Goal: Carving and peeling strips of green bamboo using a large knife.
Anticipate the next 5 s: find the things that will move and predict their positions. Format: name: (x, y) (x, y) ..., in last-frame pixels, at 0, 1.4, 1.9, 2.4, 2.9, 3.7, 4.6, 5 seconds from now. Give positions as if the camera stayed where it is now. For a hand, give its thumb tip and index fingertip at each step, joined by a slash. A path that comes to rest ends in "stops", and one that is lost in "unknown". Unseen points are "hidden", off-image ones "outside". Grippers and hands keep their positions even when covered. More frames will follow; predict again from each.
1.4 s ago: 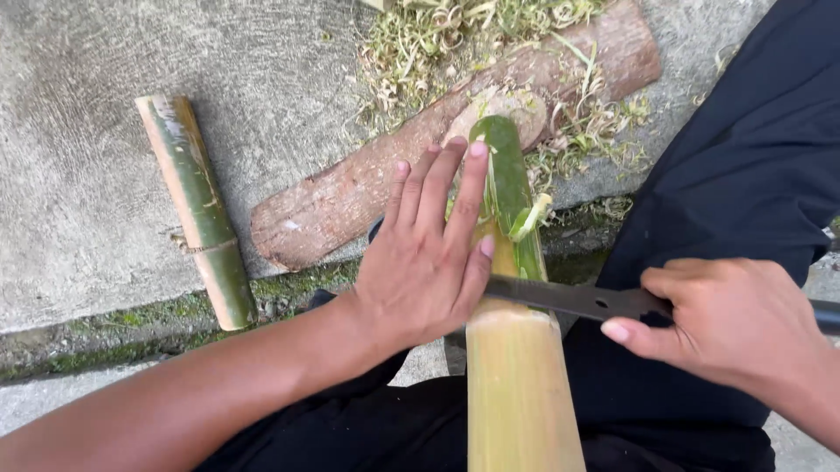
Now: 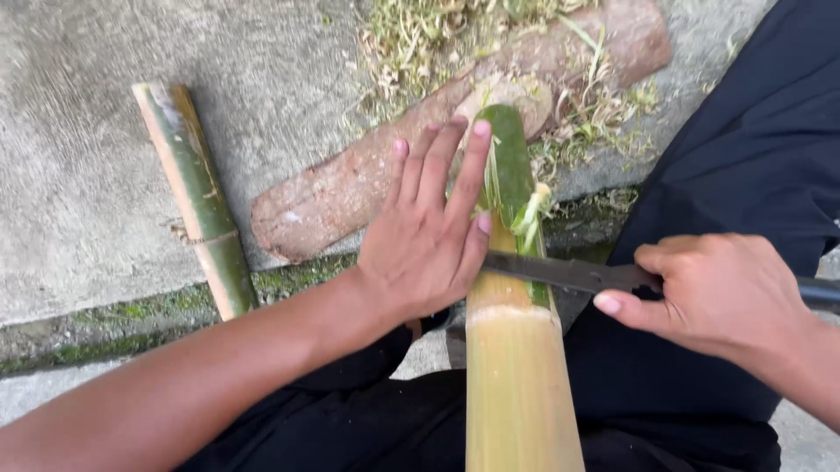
large dark-bladed knife: (598, 278) (594, 244) (626, 322) (612, 302) (600, 271) (614, 292) (602, 270) (592, 241)
left hand: (482, 216)/(472, 121) (510, 183)/(476, 89) (532, 236)/(512, 127) (515, 223)/(510, 130) (513, 199)/(509, 108) (530, 218)/(500, 106) (531, 194)/(521, 100) (526, 178)/(513, 86)
right hand: (603, 301)/(674, 291) (592, 258)/(645, 260) (623, 344)/(690, 351) (609, 320)/(673, 322) (591, 289)/(656, 288) (604, 309)/(656, 309) (591, 288)/(642, 293) (580, 259)/(630, 268)

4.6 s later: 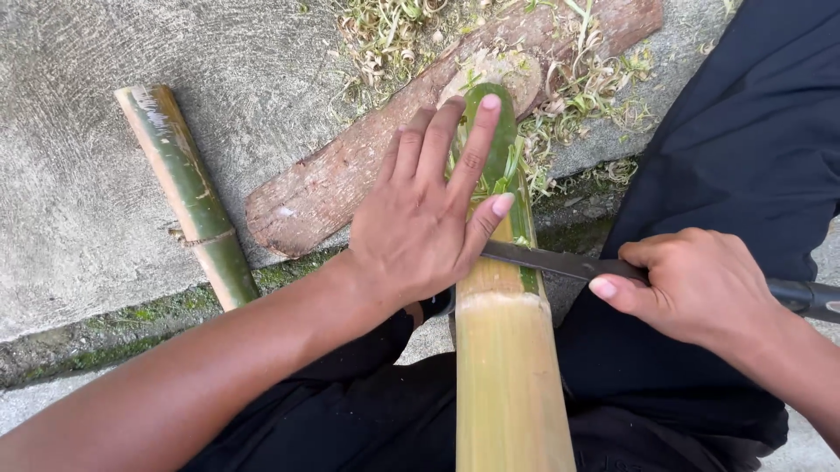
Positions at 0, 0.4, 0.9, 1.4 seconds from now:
large dark-bladed knife: (592, 269) (583, 236) (577, 212) (616, 331)
left hand: (505, 196)/(482, 98) (502, 177)/(478, 80) (500, 176)/(456, 68) (546, 298)/(484, 128)
right hand: (586, 284)/(644, 284) (574, 253)/(632, 257) (573, 229)/(624, 233) (614, 353)/(669, 347)

